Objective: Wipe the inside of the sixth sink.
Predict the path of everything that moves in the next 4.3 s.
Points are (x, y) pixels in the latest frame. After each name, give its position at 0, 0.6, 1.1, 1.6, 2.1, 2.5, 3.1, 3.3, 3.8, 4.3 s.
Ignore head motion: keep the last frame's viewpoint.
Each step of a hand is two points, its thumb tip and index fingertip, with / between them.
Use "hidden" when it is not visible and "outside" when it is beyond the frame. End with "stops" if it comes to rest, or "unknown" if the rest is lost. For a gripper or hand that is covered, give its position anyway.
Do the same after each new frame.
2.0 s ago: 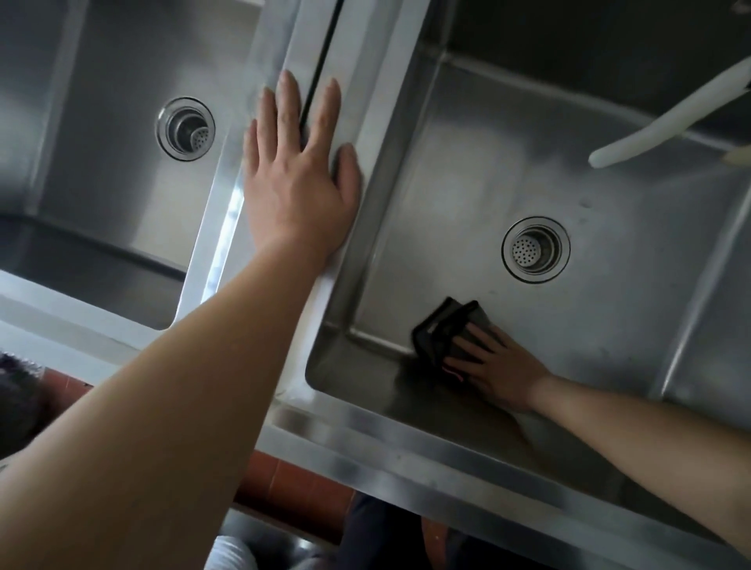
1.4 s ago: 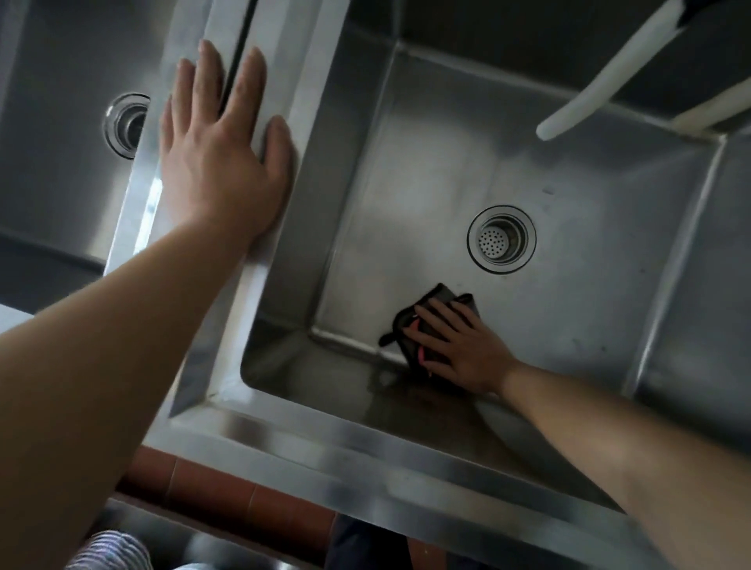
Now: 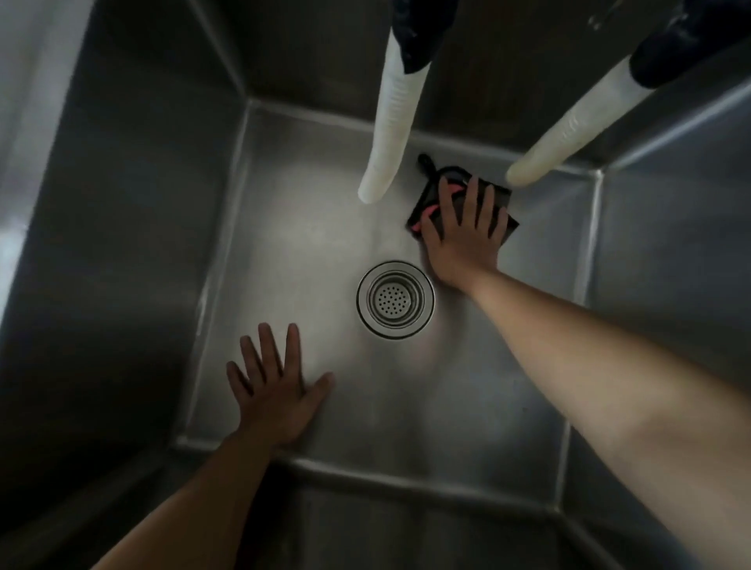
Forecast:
grey and pink cloth with black trim: (461, 207) (342, 196) (517, 203) (516, 383) (544, 203) (536, 315) (530, 503) (524, 561) outside outside
left hand: (331, 374)/(289, 326) (339, 383)/(287, 325) (342, 384)/(288, 324) (345, 391)/(291, 329) (344, 384)/(290, 326) (353, 391)/(296, 326) (337, 402)/(295, 327) (312, 395)/(299, 379) outside outside
right hand: (428, 220)/(448, 184) (316, 219)/(314, 180) (493, 220)/(513, 185) (483, 393)/(512, 360) (511, 208)/(543, 179) (507, 337)/(527, 294) (483, 524)/(510, 489) (489, 538)/(506, 569) outside/(91, 563) outside

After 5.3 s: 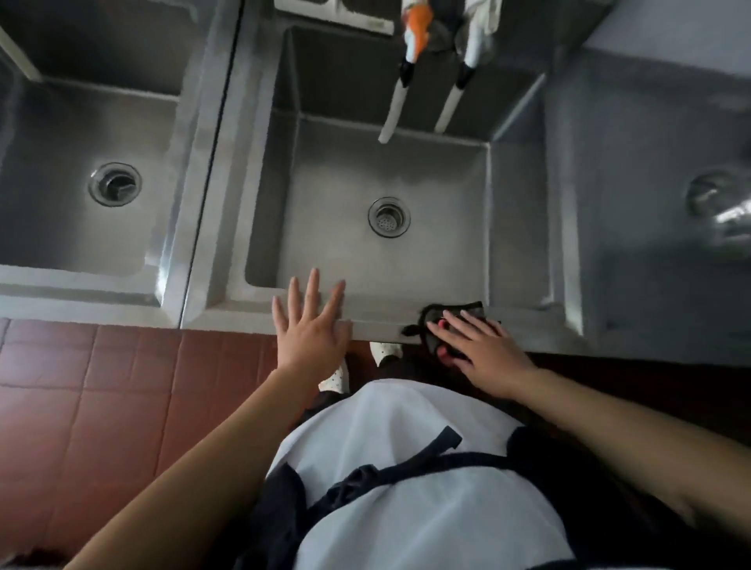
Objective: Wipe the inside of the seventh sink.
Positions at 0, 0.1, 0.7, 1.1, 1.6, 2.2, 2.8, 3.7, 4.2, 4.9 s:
grey and pink cloth with black trim: (452, 329) (484, 335) (524, 300) (558, 264) (572, 262) (582, 230) (499, 256) (541, 247) (514, 193) (528, 139)
left hand: (347, 318)/(341, 278) (368, 321)/(368, 280) (531, 304)/(524, 290) (577, 241)/(579, 230) (556, 255)/(560, 212) (595, 259)/(583, 199) (497, 265)/(498, 245) (517, 223)/(541, 238) (502, 167)/(519, 183) (529, 120)/(538, 133)
right hand: (453, 356)/(433, 319) (481, 357)/(460, 320) (530, 279)/(522, 268) (593, 282)/(577, 220) (604, 253)/(587, 241) (633, 217)/(589, 214) (590, 212)/(577, 206) (561, 207)/(571, 188) stops

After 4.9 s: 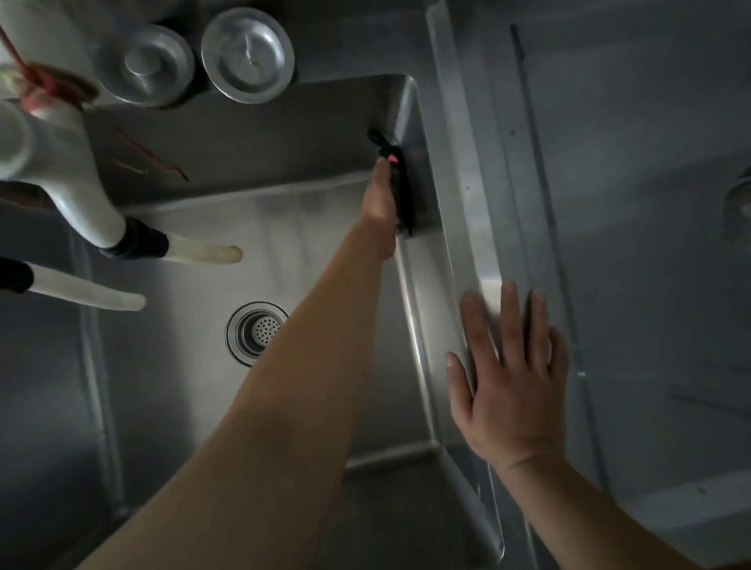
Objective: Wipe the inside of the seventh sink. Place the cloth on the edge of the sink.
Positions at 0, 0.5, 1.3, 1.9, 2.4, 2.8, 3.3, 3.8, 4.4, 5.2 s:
grey and pink cloth with black trim: (400, 192) (428, 378) (444, 131) (471, 267) (512, 518) (497, 544) outside outside outside hidden
left hand: (388, 163)/(414, 173) (420, 348)/(435, 372) (454, 156)/(455, 133) (479, 312)/(481, 278) outside/(531, 527) outside outside outside unknown
right hand: (459, 352)/(479, 299) (454, 353)/(476, 299) (455, 354)/(476, 299) (506, 407)/(494, 359) outside/(559, 539) outside/(532, 539) outside outside outside unknown

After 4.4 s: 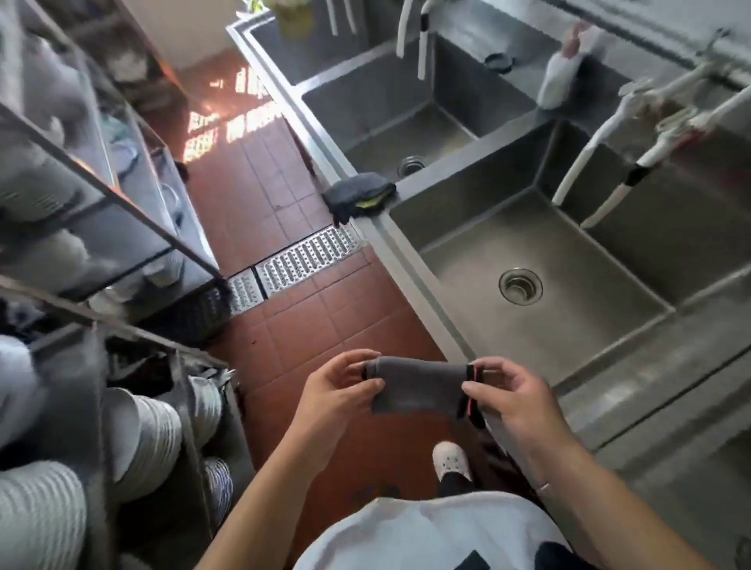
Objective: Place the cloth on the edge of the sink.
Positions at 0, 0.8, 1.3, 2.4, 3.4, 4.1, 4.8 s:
grey and pink cloth with black trim: (420, 387) (213, 183) (185, 82) outside (289, 10) stops
left hand: (380, 379)/(378, 354) (158, 169)/(148, 148) (160, 50)/(155, 36) outside outside (216, 43)/(237, 48) (327, 145)/(353, 152)
right hand: (459, 381)/(463, 365) (211, 152)/(207, 140) (176, 68)/(179, 50) outside (253, 8)/(271, 11) (196, 68)/(207, 77) (265, 161)/(283, 176)

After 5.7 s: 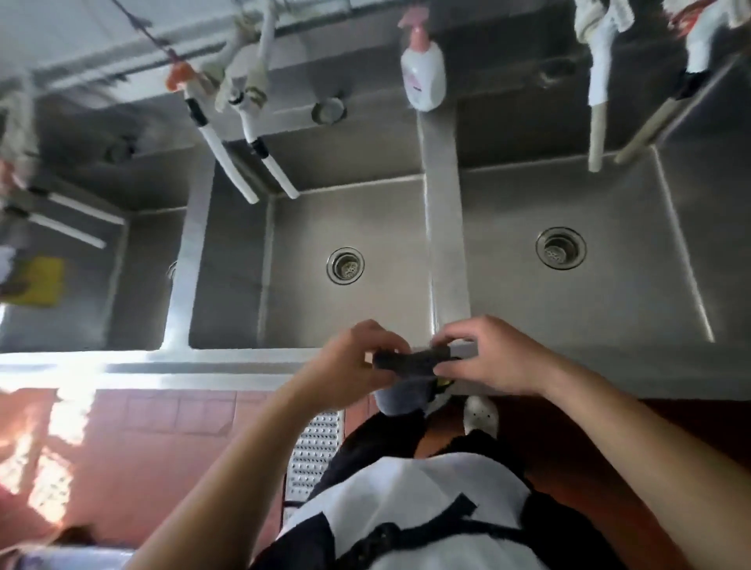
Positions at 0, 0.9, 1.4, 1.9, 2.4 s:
grey and yellow-green cloth with black trim: (412, 373) (58, 465) outside outside outside
left hand: (388, 380)/(412, 356) (29, 513)/(2, 477) outside outside outside
right hand: (434, 370)/(430, 353) outside outside outside outside

